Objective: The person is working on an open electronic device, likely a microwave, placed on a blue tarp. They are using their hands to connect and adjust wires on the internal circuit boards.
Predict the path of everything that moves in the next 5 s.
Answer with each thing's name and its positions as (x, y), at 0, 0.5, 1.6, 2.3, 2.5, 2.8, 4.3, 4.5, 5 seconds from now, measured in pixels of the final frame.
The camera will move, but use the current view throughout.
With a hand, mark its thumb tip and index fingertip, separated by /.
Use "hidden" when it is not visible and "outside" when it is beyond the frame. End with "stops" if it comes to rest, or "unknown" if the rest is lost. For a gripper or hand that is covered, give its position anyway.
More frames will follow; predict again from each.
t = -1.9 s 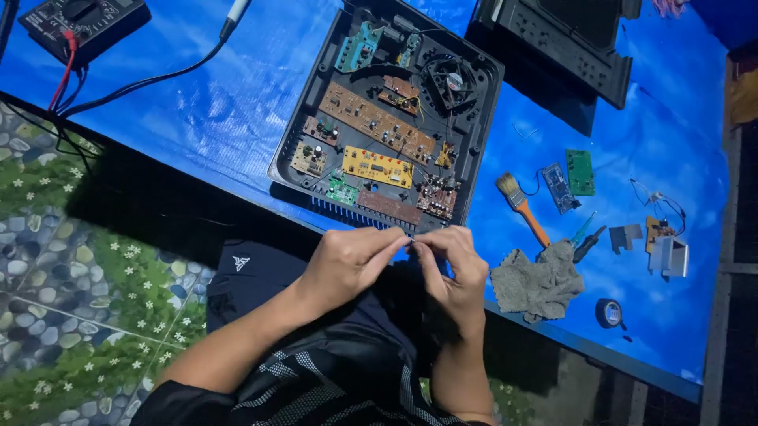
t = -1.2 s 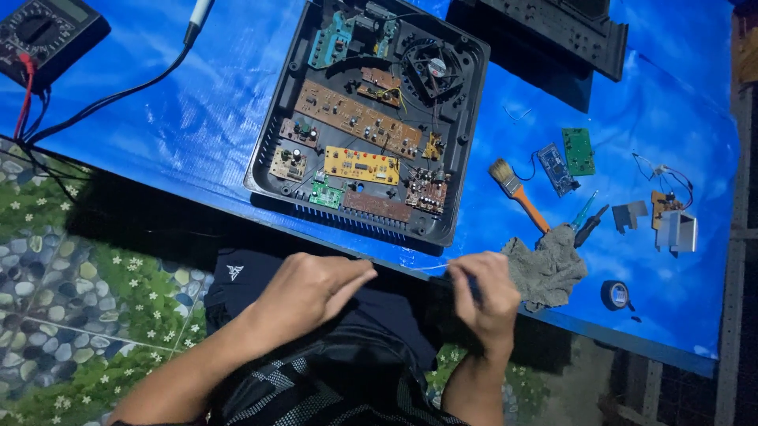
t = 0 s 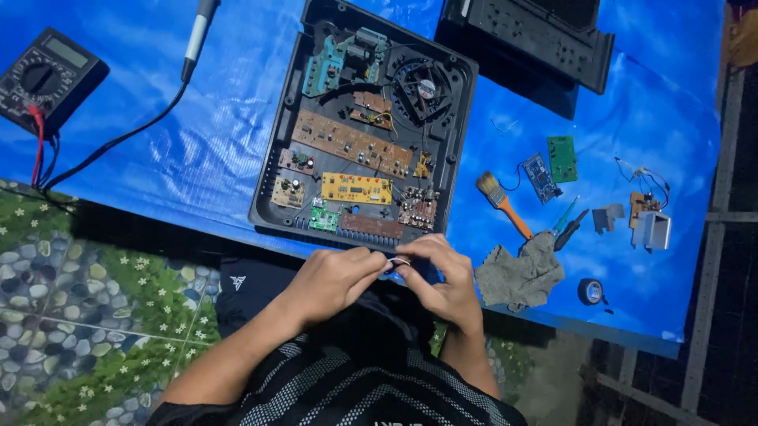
short thin white wire: (398, 260) (394, 251) (392, 246) (390, 229) (393, 233) (389, 234) (383, 201) (405, 170) (401, 124)
left hand: (382, 268)/(382, 272) (376, 255)/(378, 259) (370, 247)/(385, 237) (368, 231)/(395, 214) (370, 235)/(395, 216) (363, 236)/(384, 216) (369, 221)/(366, 227) (334, 200)/(333, 207) (274, 181)/(262, 176)
right hand: (396, 263)/(396, 251) (408, 256)/(404, 252) (403, 243)/(403, 243) (391, 228)/(388, 228) (396, 230)/(393, 230) (402, 232)/(398, 234) (391, 207)/(389, 194) (416, 158)/(413, 145) (415, 127)/(412, 117)

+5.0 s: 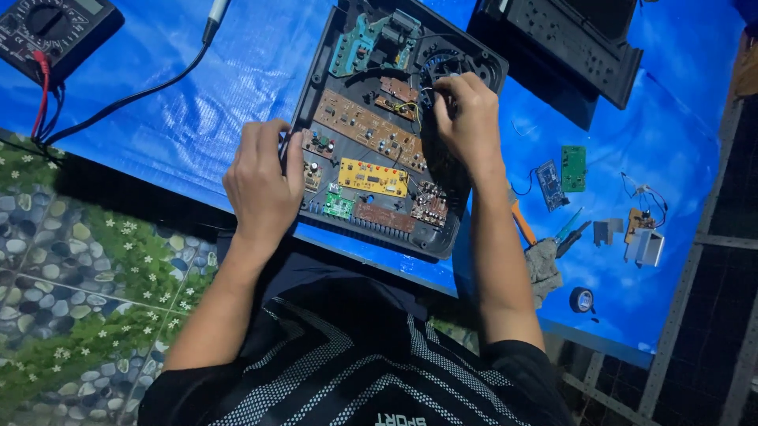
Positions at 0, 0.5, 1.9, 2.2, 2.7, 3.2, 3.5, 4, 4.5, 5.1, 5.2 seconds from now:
left hand: (297, 134)/(284, 128) (291, 136)/(288, 124) (292, 134)/(290, 119) (292, 136)/(291, 119) (293, 137)/(290, 118) (293, 137)/(290, 118) (293, 138)/(289, 120) (294, 137)/(290, 119) (292, 138)/(289, 119) (306, 133)/(304, 123) (320, 129)/(327, 112)
right hand: (440, 97)/(439, 85) (431, 92)/(430, 82) (435, 86)/(434, 79) (447, 102)/(443, 85) (438, 115)/(439, 86) (436, 109)/(439, 91) (437, 108)/(444, 93) (438, 109)/(440, 110) (436, 103)/(439, 106) (437, 101)/(440, 100) (439, 102)/(441, 100)

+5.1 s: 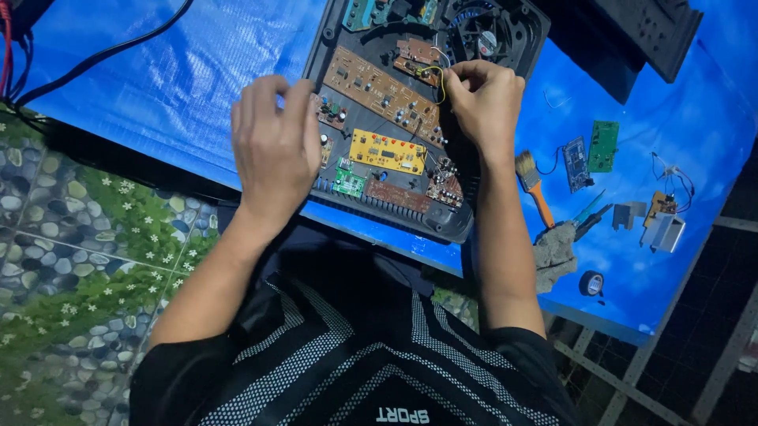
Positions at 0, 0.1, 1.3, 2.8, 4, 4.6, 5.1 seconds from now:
left hand: (307, 104)/(306, 92) (323, 99)/(332, 80) (384, 54)/(373, 30) (385, 62)/(382, 43) (388, 62)/(388, 47) (394, 64)/(390, 55) (393, 58)/(386, 64)
right hand: (451, 73)/(454, 72) (453, 74)/(455, 72) (451, 74)/(453, 77) (459, 70)/(460, 59) (453, 68)/(463, 48) (450, 74)/(460, 54) (446, 79)/(459, 54)

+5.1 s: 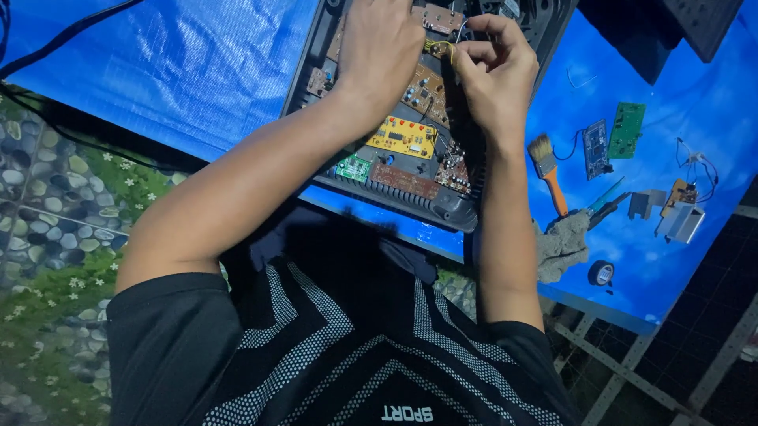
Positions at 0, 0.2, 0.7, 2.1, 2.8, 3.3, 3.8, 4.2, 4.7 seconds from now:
left hand: (398, 26)/(390, 33) (393, 33)/(388, 36) (394, 31)/(389, 34) (399, 27)/(390, 44) (397, 28)/(393, 32) (394, 33)/(393, 25) (394, 26)/outside (395, 26)/(394, 13) (395, 24)/(390, 20)
right hand: (456, 51)/(473, 22) (458, 51)/(476, 22) (457, 48)/(474, 21) (448, 45)/(475, 22) (445, 47)/(470, 13) (462, 47)/(483, 12) (488, 26)/(491, 3) (467, 24)/(472, 3) (465, 21)/(469, 15)

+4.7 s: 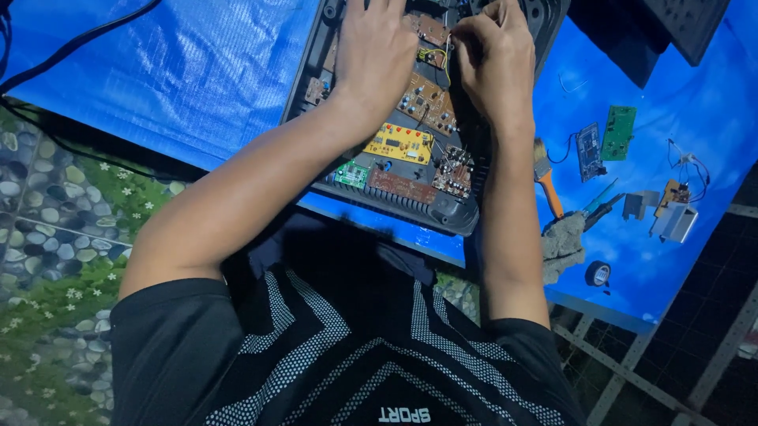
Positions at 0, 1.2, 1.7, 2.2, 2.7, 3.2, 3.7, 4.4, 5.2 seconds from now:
short thin white wire: (449, 39) (459, 53) (457, 68) (483, 57) (471, 100) (477, 120) (461, 124) (454, 160) (440, 163)
left hand: (392, 39)/(387, 36) (391, 37)/(396, 20) (399, 45)/(400, 39) (415, 32)/(412, 26) (453, 111)/(462, 102) (405, 110)/(418, 106) (419, 140)/(420, 124) (426, 174)/(432, 154) (429, 174)/(436, 164)
right hand: (458, 37)/(462, 31) (479, 60)/(473, 42) (474, 71)/(476, 53) (500, 66)/(503, 57) (481, 104)/(485, 96) (486, 136)/(492, 126) (472, 141)/(474, 137) (477, 145)/(471, 146) (457, 156)/(454, 155)

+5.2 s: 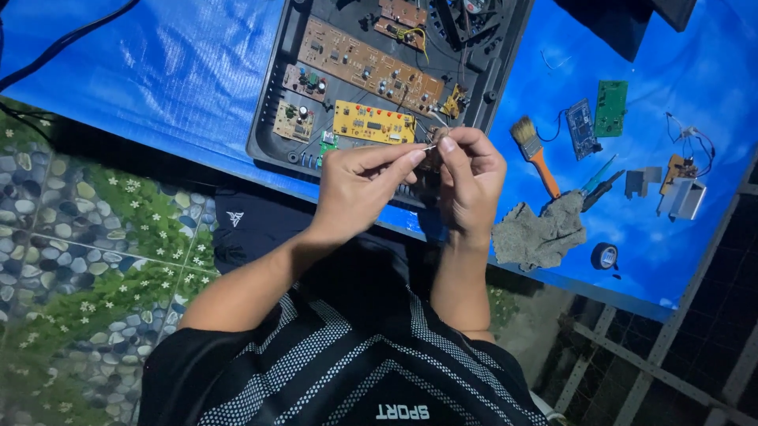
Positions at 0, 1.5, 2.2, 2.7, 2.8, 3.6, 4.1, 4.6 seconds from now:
short thin white wire: (430, 148) (444, 0) outside outside outside outside hidden hidden
left hand: (417, 158)/(423, 147) (414, 34)/(382, 16) (414, 25)/outside (410, 28)/outside (410, 28)/(387, 2) (411, 19)/outside (409, 26)/(385, 11) (408, 26)/(382, 13)
right hand: (449, 141)/(446, 141) (459, 7)/(465, 9) (464, 0)/outside outside outside (446, 3)/outside (453, 2)/outside (459, 6)/outside

